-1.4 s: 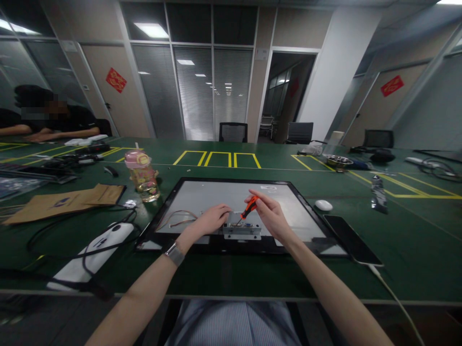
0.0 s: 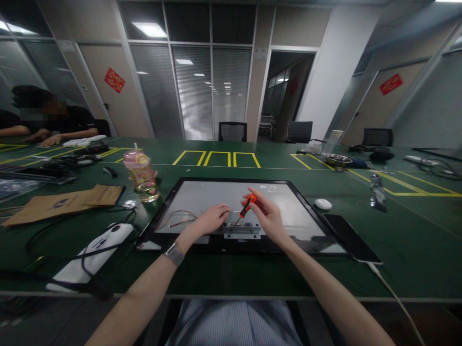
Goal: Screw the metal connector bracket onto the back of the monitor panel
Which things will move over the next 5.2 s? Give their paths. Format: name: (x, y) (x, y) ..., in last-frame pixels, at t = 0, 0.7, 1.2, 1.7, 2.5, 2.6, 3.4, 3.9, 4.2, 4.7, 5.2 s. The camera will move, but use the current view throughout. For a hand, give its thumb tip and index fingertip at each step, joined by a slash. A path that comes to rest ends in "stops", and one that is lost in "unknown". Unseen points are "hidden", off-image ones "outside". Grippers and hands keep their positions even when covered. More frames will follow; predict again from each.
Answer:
right hand: (252, 204)/(248, 190) (252, 206)/(247, 206) (250, 208)/(246, 204) (252, 203)/(246, 195) (251, 206)/(247, 202) (252, 205)/(247, 199) (247, 214)/(245, 207) (252, 205)/(245, 196) (253, 206)/(246, 197) (249, 205)/(249, 202) (250, 207)/(248, 204)

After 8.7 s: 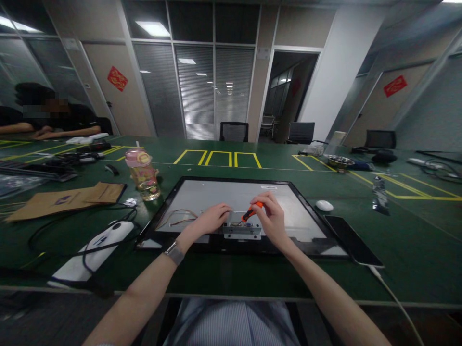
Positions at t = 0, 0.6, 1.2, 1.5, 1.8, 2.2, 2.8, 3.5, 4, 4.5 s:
right hand: (253, 204)/(251, 205) (250, 211)/(246, 206) (254, 204)/(246, 199) (250, 209)/(246, 208) (252, 207)/(245, 204) (250, 210)/(243, 199) (248, 210)/(243, 203) (248, 210)/(241, 199) (248, 210)/(243, 200) (250, 209)/(245, 201)

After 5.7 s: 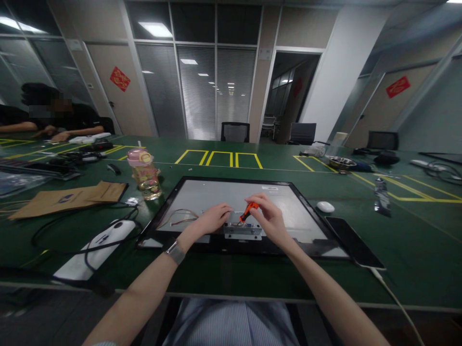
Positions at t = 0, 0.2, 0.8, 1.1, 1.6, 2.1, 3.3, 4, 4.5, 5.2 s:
right hand: (252, 209)/(245, 201) (252, 208)/(245, 193) (248, 209)/(245, 198) (254, 206)/(246, 191) (255, 207)/(245, 194) (256, 204)/(244, 200) (250, 208)/(246, 209) (256, 202)/(246, 202) (256, 202)/(248, 200) (254, 204)/(250, 198)

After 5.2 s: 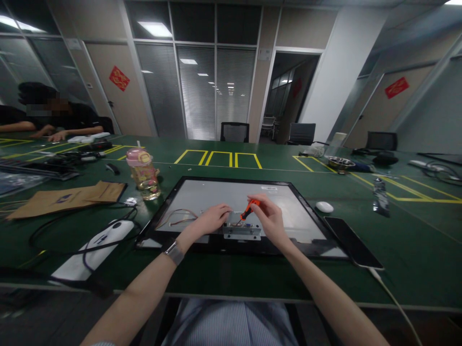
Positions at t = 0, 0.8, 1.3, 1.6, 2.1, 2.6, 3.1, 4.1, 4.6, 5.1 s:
right hand: (253, 205)/(249, 198) (252, 206)/(247, 204) (255, 205)/(250, 204) (259, 200)/(251, 200) (256, 204)/(251, 206) (255, 206)/(249, 206) (254, 205)/(249, 207) (251, 208)/(246, 205) (253, 207)/(248, 203) (254, 204)/(247, 197)

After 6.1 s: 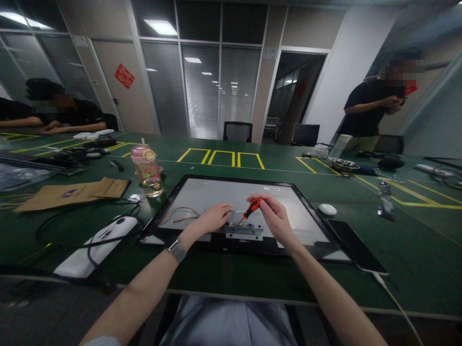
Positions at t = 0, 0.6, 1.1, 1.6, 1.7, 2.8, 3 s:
right hand: (260, 202)/(253, 199) (257, 206)/(252, 201) (255, 207)/(249, 200) stops

